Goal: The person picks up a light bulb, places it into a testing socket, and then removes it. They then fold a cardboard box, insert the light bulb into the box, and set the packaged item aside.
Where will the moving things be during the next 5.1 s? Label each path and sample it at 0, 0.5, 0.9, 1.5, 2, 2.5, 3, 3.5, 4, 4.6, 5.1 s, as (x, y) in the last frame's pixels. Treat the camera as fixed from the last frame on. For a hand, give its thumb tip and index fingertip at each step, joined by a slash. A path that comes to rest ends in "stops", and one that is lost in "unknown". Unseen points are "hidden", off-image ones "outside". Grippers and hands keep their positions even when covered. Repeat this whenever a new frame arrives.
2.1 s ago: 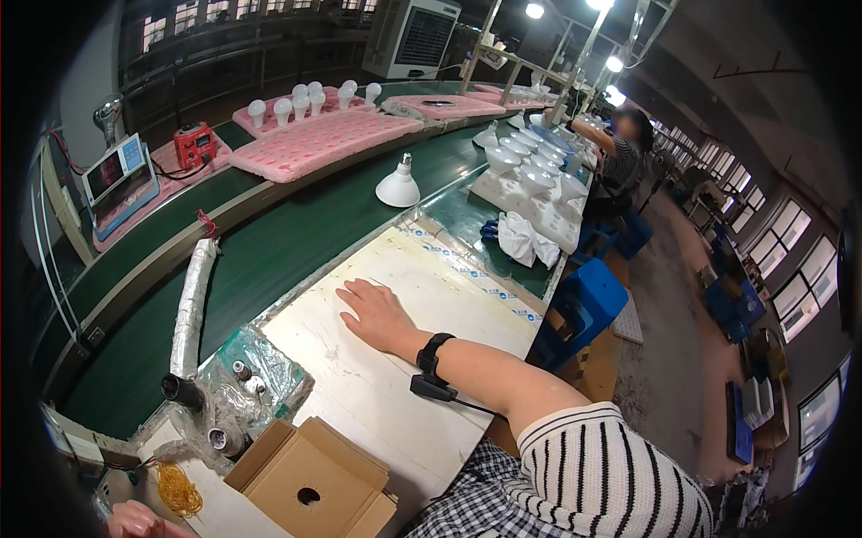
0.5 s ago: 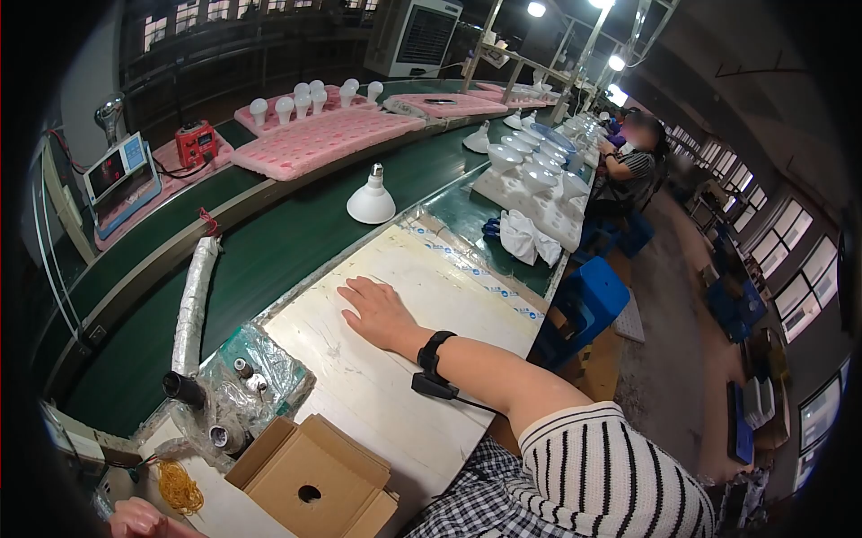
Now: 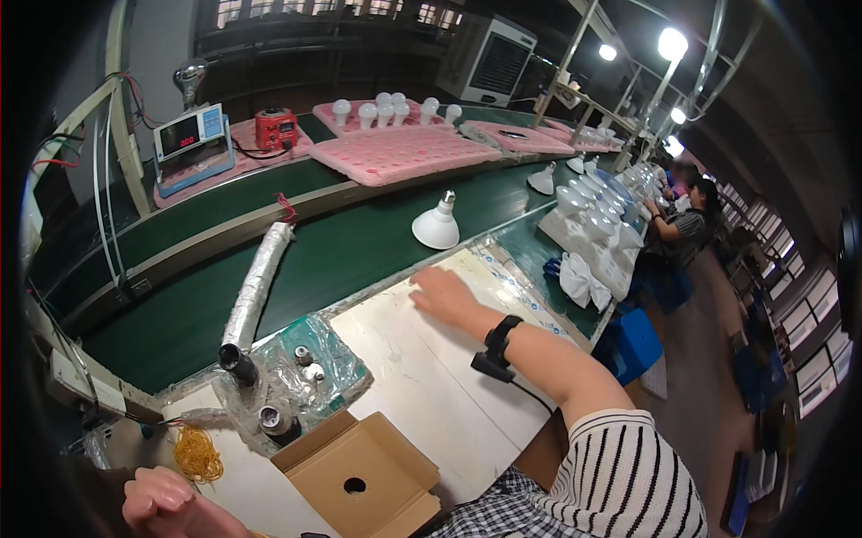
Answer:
white reflector light bulb: (436, 225) (424, 230) (284, 341) (360, 428) (309, 325) (294, 343) (294, 350) (401, 321) (401, 324) (191, 334) (151, 377)
cardboard box insert with hole: (356, 480) (356, 480) (356, 480) (356, 480) (361, 483) (357, 492) (359, 501) outside (539, 358) (181, 284) hidden
left hand: outside/(154, 492) (135, 505)/(137, 477) (356, 428)/(313, 362) (380, 481)/(354, 440) (416, 529)/(380, 512) (414, 528)/(388, 518) (408, 522)/(392, 521) (237, 525)/(246, 516) (294, 373)/(291, 353) (161, 308)/(153, 287) (277, 510)/(271, 485)
right hand: (416, 293)/(415, 277) (426, 214)/(427, 204) (387, 382)/(368, 362) (423, 519)/(323, 397) (311, 374)/(278, 307) (302, 386)/(269, 331) (298, 387)/(264, 326) (413, 345)/(391, 253) (429, 305)/(385, 263) (394, 336)/(395, 313) (393, 336)/(392, 313)

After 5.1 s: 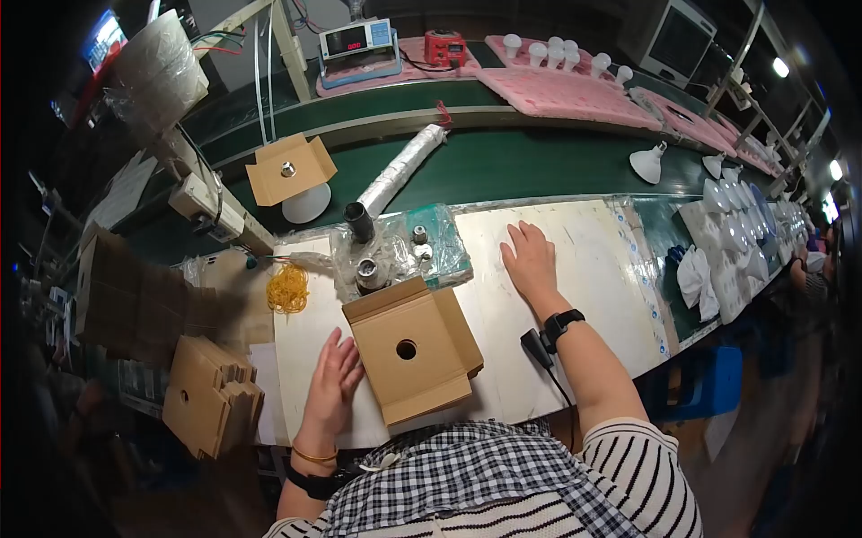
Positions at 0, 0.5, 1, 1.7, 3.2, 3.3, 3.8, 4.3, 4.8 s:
white reflector light bulb: (648, 163) (648, 163) (648, 163) (648, 163) (648, 163) (648, 163) (648, 163) (590, 142) (540, 110)
left hand: (329, 344)/(338, 328) (376, 342)/(370, 318) (355, 339)/(361, 339) (355, 339)/(360, 339) (356, 339)/(360, 339) (355, 338)/(360, 338) (356, 339)/(360, 339) (355, 338)/(359, 338) (290, 300)/(298, 291)

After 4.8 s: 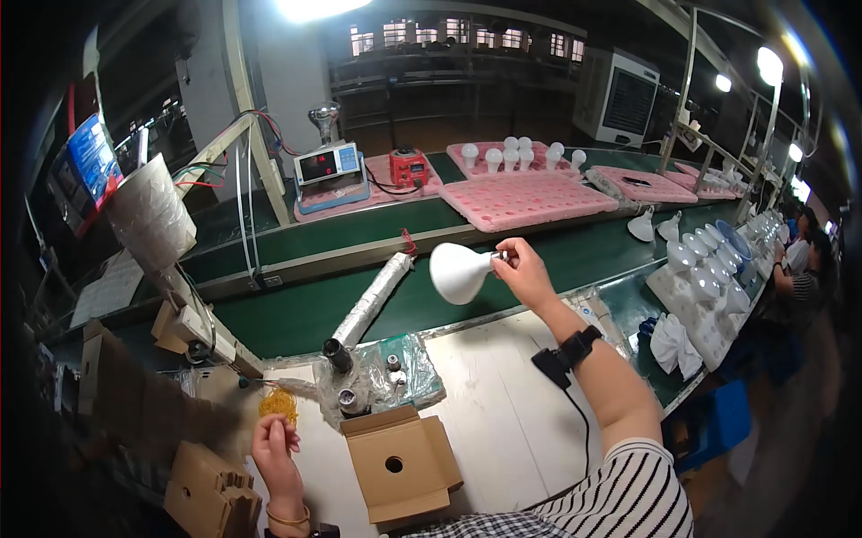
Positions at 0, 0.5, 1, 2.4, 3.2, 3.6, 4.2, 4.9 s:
white reflector light bulb: (462, 272) (297, 484) (244, 441) (354, 396) (297, 312) (282, 320) (200, 343) (200, 343)
cardboard box insert with hole: (396, 464) (396, 464) (396, 464) (375, 475) (296, 292) (270, 293) (182, 315) (182, 315)
left hand: (281, 424)/(287, 416) (381, 432)/(367, 395) (389, 486)/(378, 468) (401, 497)/(397, 493) (318, 302)/(320, 293) (285, 301)/(285, 287) (313, 451)/(311, 455) (313, 449)/(310, 454)
right hand: (494, 264)/(498, 253) (381, 467)/(333, 359) (381, 383)/(360, 327) (400, 363)/(400, 309) (462, 331)/(463, 307) (477, 360)/(483, 336) (481, 359)/(483, 338) unknown

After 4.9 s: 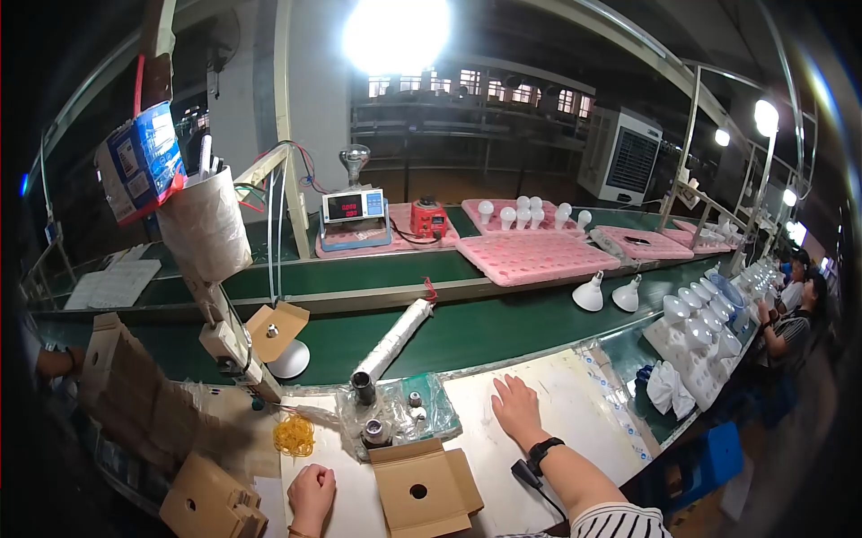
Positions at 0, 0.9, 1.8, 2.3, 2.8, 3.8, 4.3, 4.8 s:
white reflector light bulb: (589, 293) (589, 293) (589, 293) (589, 293) (589, 293) (589, 293) (518, 298) (605, 355)

